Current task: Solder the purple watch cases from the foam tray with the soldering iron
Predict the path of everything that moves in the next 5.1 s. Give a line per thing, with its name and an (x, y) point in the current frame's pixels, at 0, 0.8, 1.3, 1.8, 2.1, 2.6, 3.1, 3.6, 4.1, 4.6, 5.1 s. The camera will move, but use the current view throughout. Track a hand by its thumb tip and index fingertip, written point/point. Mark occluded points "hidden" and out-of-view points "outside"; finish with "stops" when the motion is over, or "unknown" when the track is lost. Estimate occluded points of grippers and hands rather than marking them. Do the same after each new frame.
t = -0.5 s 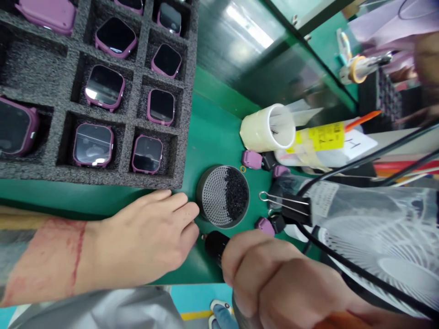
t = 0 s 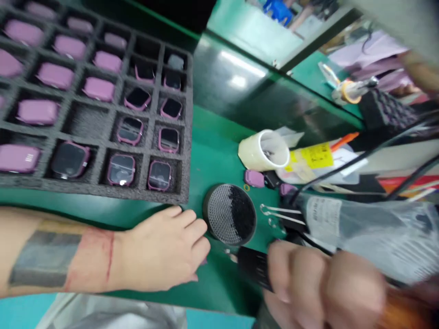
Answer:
orange electric screwdriver-like tool: hidden (260, 247) (254, 253) (208, 215) (194, 204) (199, 190) stops
round perforated screw dish: (230, 214) (230, 214) (230, 214) (230, 214) (230, 214) (230, 214) (234, 215) (239, 224) (234, 219) (236, 221) (231, 217)
purple watch case: (203, 261) (83, 120) (88, 124) stops
purple watch case: (98, 89) (98, 89) (95, 88) (137, 155) (162, 276) (159, 247) hidden hidden hidden hidden hidden
black binder clip: (292, 218) (292, 218) (292, 218) (292, 218) (292, 218) (292, 218) (292, 218) (292, 218) (292, 218) (273, 187) (253, 188)
left hand: (198, 270)/(190, 249) (102, 106)/(95, 95) (111, 90)/(103, 73) (136, 163)/(146, 149) (162, 278)/(178, 300) (157, 249)/(170, 250) (191, 292)/(208, 243) (189, 278)/(203, 232) (189, 277)/(201, 230) (187, 275)/(203, 232) (192, 281)/(205, 234)

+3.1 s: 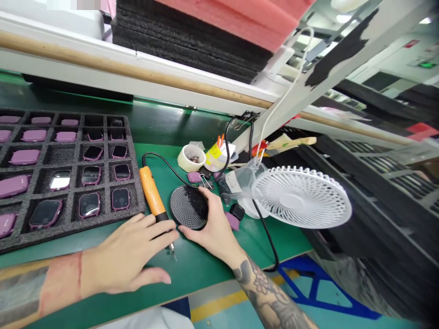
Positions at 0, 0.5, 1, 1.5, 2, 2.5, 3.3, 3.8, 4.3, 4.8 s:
round perforated screw dish: (189, 207) (190, 210) (187, 208) (189, 209) (186, 208) (190, 215) stops
black binder clip: (208, 181) (208, 181) (208, 181) (198, 177) (193, 184) stops
left hand: (174, 279)/(177, 235) (169, 269)/(171, 228) (169, 268)/(170, 228) (167, 268)/(171, 229) (171, 269)/(173, 230) (169, 265)/(172, 230) (163, 251)/(172, 233) unknown
right hand: (182, 213)/(193, 187) (186, 220)/(197, 188) (189, 209)/(197, 182) (200, 172)/(204, 166) (176, 228)/(190, 192) (182, 224)/(195, 193) (182, 228)/(191, 197) (182, 231)/(193, 198) (179, 162)/(185, 153) (193, 179)/(197, 173)

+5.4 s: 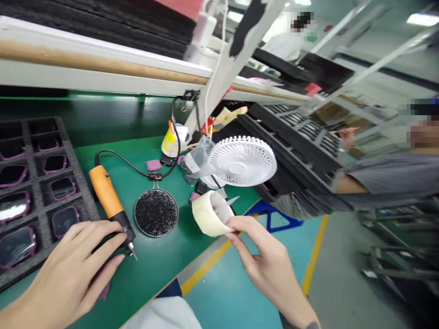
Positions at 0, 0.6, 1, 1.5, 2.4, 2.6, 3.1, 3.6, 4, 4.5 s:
round perforated screw dish: (156, 212) (156, 212) (156, 212) (156, 212) (162, 210) (162, 209) (166, 222) (165, 216) (162, 225) (158, 224)
cream masking tape roll: (213, 213) (247, 193) (242, 190) (243, 186) stops
right hand: (231, 229)/(225, 228) (241, 201)/(247, 193) (237, 194)/(244, 186) (163, 242)/(169, 195) (154, 232)/(158, 193) (155, 229)/(161, 193) (157, 234)/(172, 191) (156, 235)/(172, 195) (165, 252)/(159, 201) (143, 255)/(154, 200)

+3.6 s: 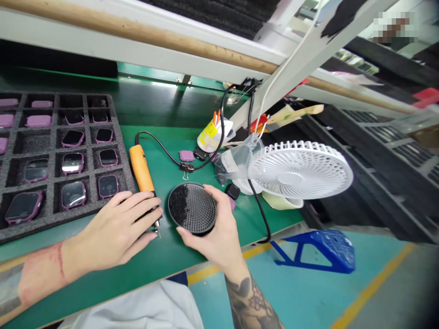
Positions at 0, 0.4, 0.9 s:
round perforated screw dish: (192, 207) (187, 216) (185, 213)
right hand: (179, 223)/(203, 189) (184, 242)/(189, 192) (166, 237)/(184, 189)

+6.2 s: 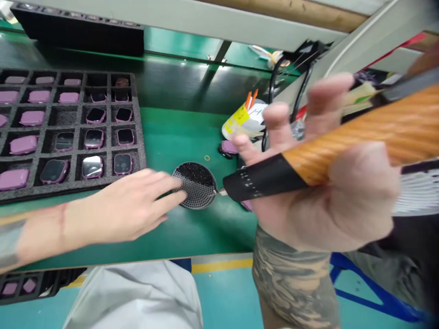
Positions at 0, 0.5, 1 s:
orange electric screwdriver-like tool: (336, 146) (260, 111) hidden
left hand: (162, 211)/(189, 200) (176, 237)/(188, 200) (149, 219)/(163, 212)

